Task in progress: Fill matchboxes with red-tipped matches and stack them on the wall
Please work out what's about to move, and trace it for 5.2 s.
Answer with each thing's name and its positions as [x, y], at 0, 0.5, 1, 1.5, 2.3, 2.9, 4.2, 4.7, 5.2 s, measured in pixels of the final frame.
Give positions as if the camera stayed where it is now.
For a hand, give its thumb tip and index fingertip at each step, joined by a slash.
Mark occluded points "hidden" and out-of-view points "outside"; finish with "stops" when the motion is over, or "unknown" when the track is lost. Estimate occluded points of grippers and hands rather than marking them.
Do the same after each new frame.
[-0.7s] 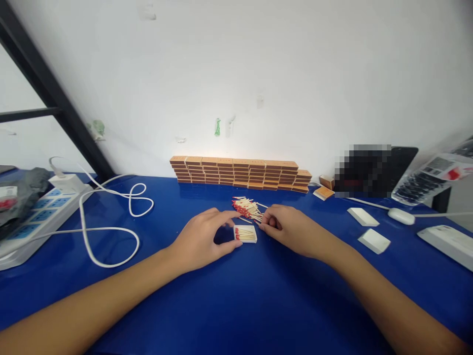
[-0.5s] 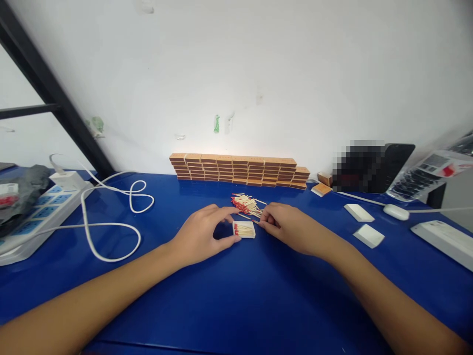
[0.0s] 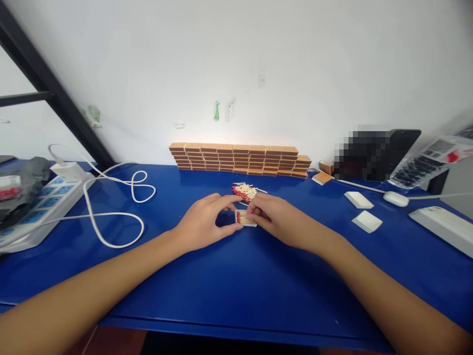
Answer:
red-tipped match: hidden hidden hidden hidden hidden hidden [256, 205] [247, 218] hidden
right hand: [250, 214]/[252, 221] [251, 206]/[253, 209] [261, 205]/[264, 210] [259, 206]/[265, 211] [261, 197]/[265, 201] [262, 202]/[266, 206] [262, 206]/[265, 211] [250, 217]/[256, 223] [261, 203]/[262, 205]

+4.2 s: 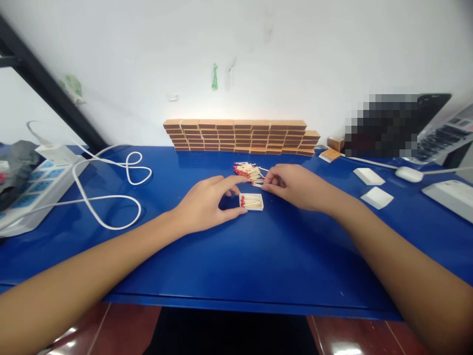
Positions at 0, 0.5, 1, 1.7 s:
red-tipped match: [257, 185] [248, 198] hidden hidden
right hand: [264, 186]/[266, 190] [252, 196]/[258, 202] [262, 183]/[263, 185] [265, 179]/[272, 183]

